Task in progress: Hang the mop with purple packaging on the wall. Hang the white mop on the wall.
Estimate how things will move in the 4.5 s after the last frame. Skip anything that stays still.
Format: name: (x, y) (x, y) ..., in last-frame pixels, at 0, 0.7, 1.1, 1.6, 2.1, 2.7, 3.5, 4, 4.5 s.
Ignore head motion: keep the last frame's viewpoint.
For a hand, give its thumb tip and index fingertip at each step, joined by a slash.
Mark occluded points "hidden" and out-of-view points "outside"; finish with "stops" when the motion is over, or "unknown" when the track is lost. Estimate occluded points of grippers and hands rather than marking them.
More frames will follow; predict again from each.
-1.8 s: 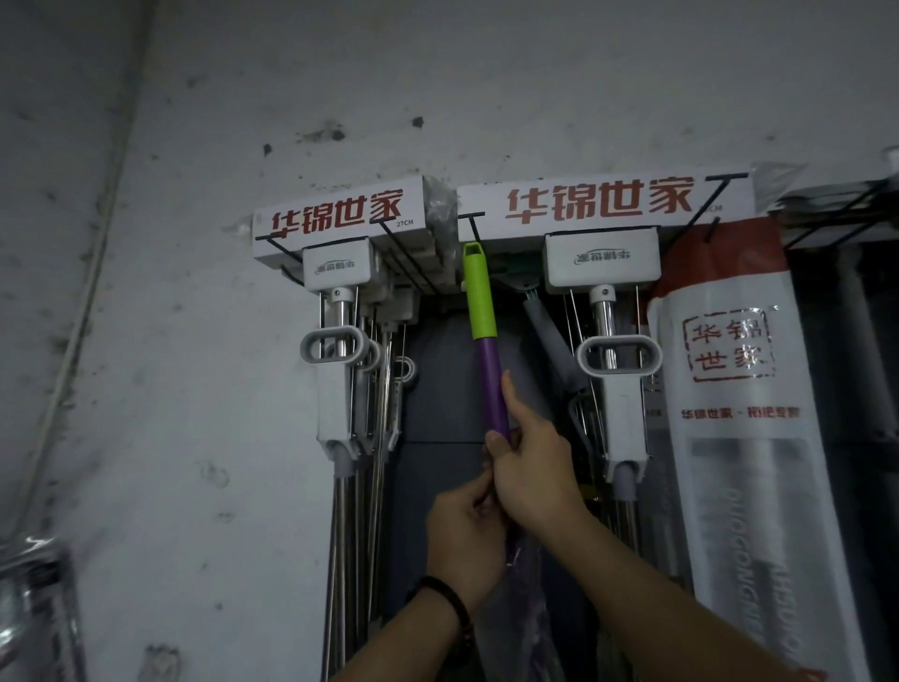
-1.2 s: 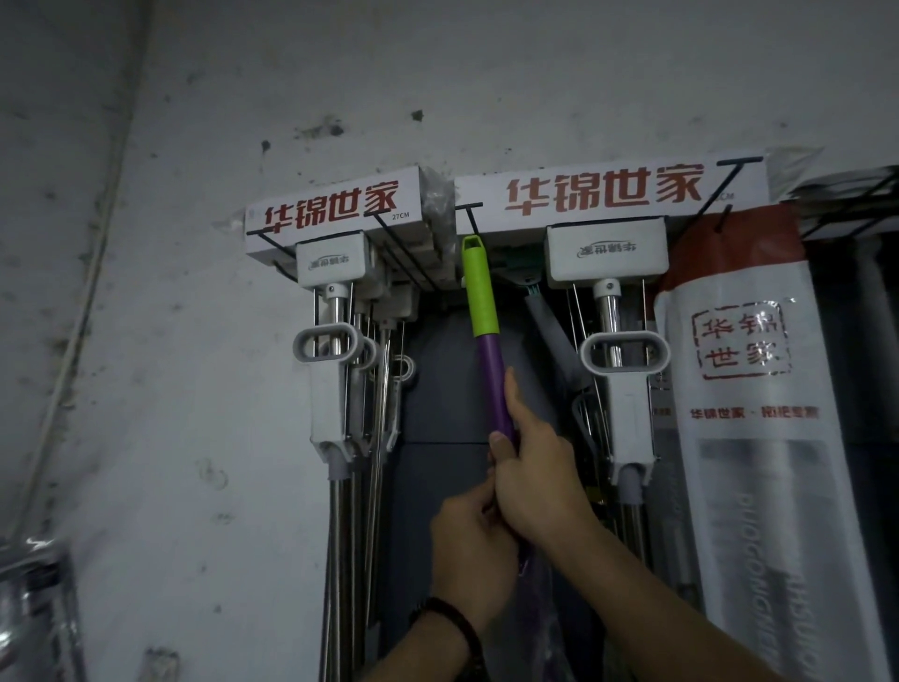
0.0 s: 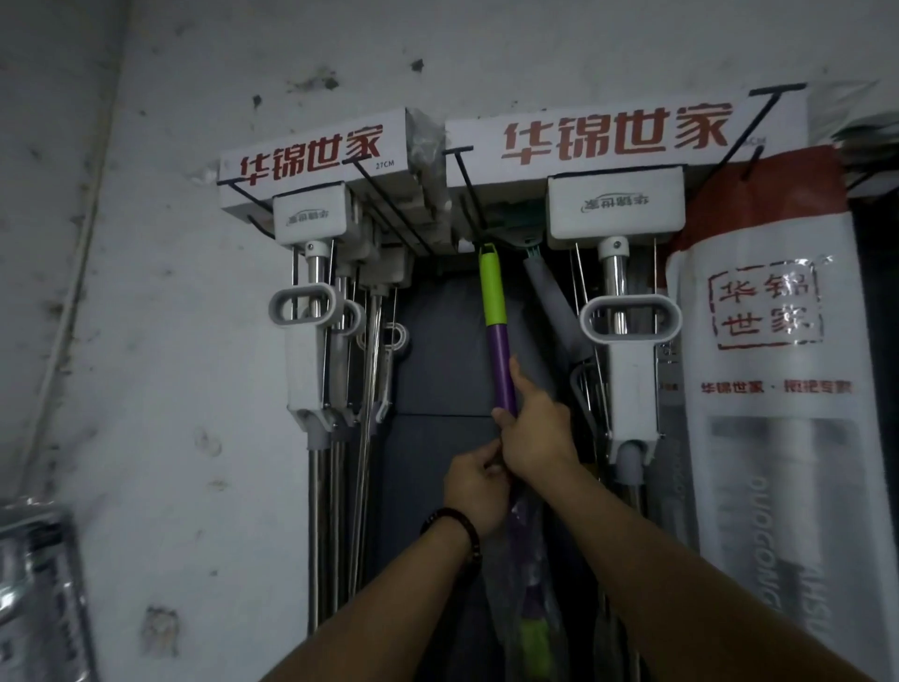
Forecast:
purple and green mop in plastic wrap: (528, 577) (569, 570) stops
left hand: (495, 476)/(524, 460) outside outside outside outside unknown
right hand: (501, 408)/(519, 350) (415, 680)/(418, 659) outside outside outside outside outside unknown

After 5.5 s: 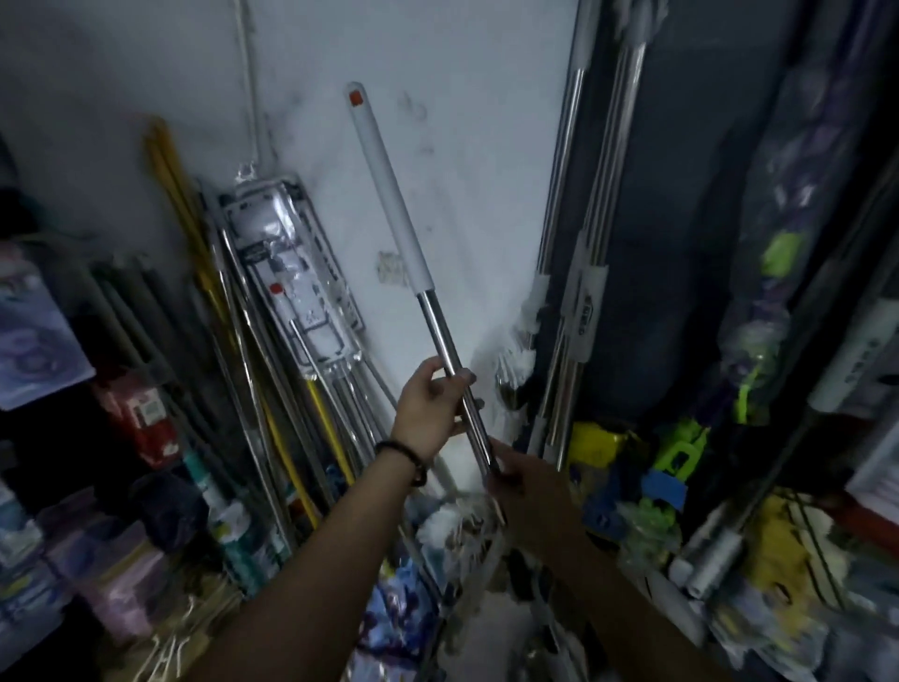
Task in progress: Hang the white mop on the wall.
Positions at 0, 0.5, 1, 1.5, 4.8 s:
white spin mop with steel pole: (464, 401) (482, 276) (530, 143) (548, 140) hidden
left hand: (467, 375)/(460, 372) (496, 239)/(497, 225) (544, 110)/(550, 52) (563, 112)/(563, 59) (400, 650)/(410, 657)
right hand: (491, 473)/(479, 434) (494, 225)/(528, 168) outside (545, 10)/outside (417, 571)/(425, 582)

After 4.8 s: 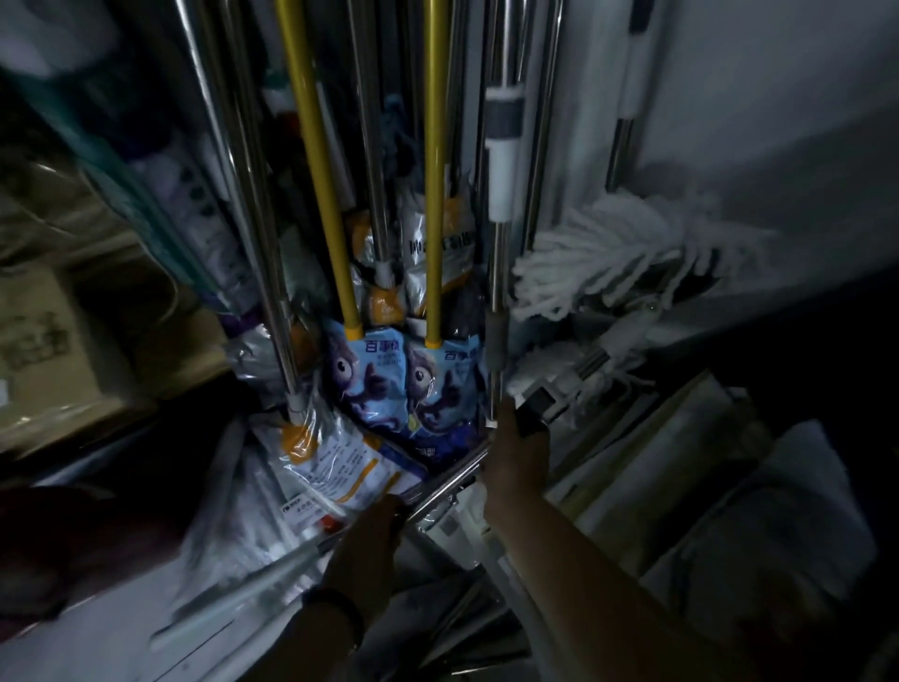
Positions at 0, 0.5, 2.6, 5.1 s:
white spin mop with steel pole: (457, 475) outside hidden hidden
left hand: (407, 507)/(421, 524) outside unknown
right hand: (498, 395)/(500, 416) (539, 533)/(532, 566) unknown

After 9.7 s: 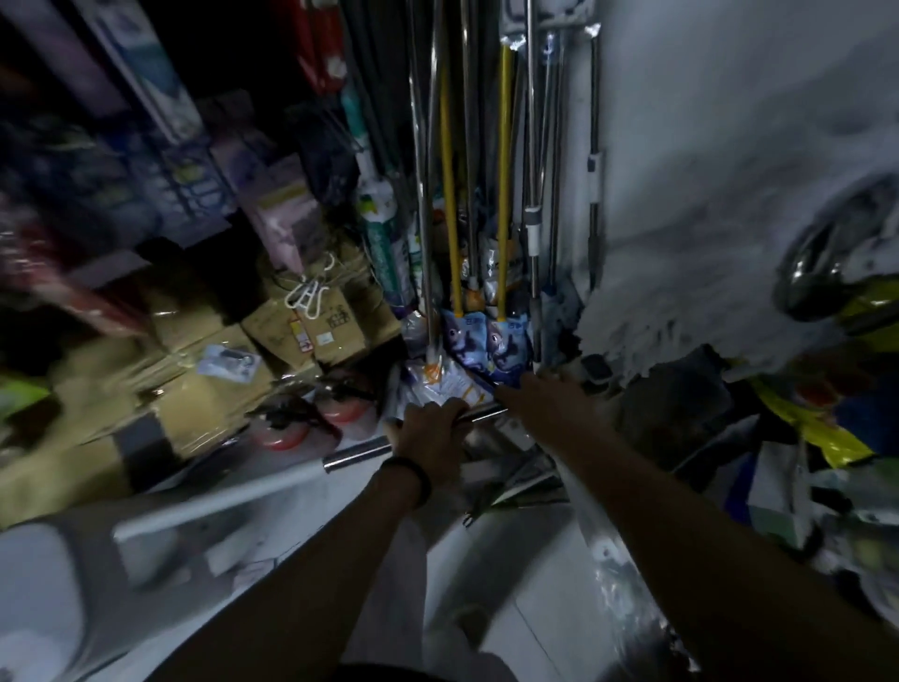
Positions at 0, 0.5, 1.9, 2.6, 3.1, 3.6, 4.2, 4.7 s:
white spin mop with steel pole: (457, 422) (446, 449) hidden hidden hidden hidden hidden hidden
left hand: (468, 418)/(458, 414) (461, 517)/(444, 512) unknown
right hand: (527, 422)/(516, 402) (541, 504)/(531, 489) unknown

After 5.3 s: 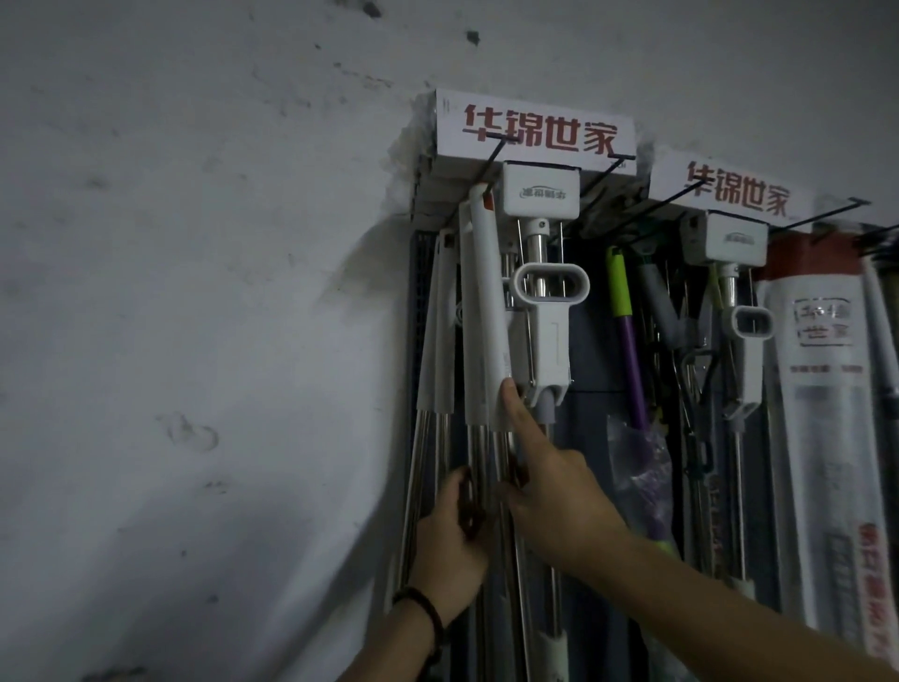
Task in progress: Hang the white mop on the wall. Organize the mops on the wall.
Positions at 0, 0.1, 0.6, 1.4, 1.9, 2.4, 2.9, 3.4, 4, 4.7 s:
white spin mop with steel pole: (476, 499) (475, 496) (459, 486) (451, 478) hidden hidden hidden hidden hidden hidden
white spin mop with steel pole: (507, 506) (505, 503) (499, 492) (478, 486) (480, 472) (472, 464) stops
sponge mop with red-lettered white head: (546, 398) (546, 398) (546, 398) (546, 398) (546, 398) (545, 384) (528, 390) (523, 392) (532, 399) (532, 399)
left hand: (495, 508)/(470, 465) (492, 509)/(469, 464) (469, 494)/(455, 455) (492, 538)/(477, 472) (488, 494)/(473, 457) (498, 223)/(491, 133) (496, 201)/(498, 114) (500, 204)/(478, 108) (622, 500)/(609, 466) (727, 605)/(704, 570)
right hand: (502, 480)/(509, 372) (501, 480)/(508, 373) (493, 481)/(505, 371) (479, 462)/(484, 366) (484, 385)/(484, 359) (582, 206)/(583, 131) (576, 193)/(561, 138) (578, 209)/(560, 138) (700, 425)/(705, 418) (766, 514)/(738, 484)

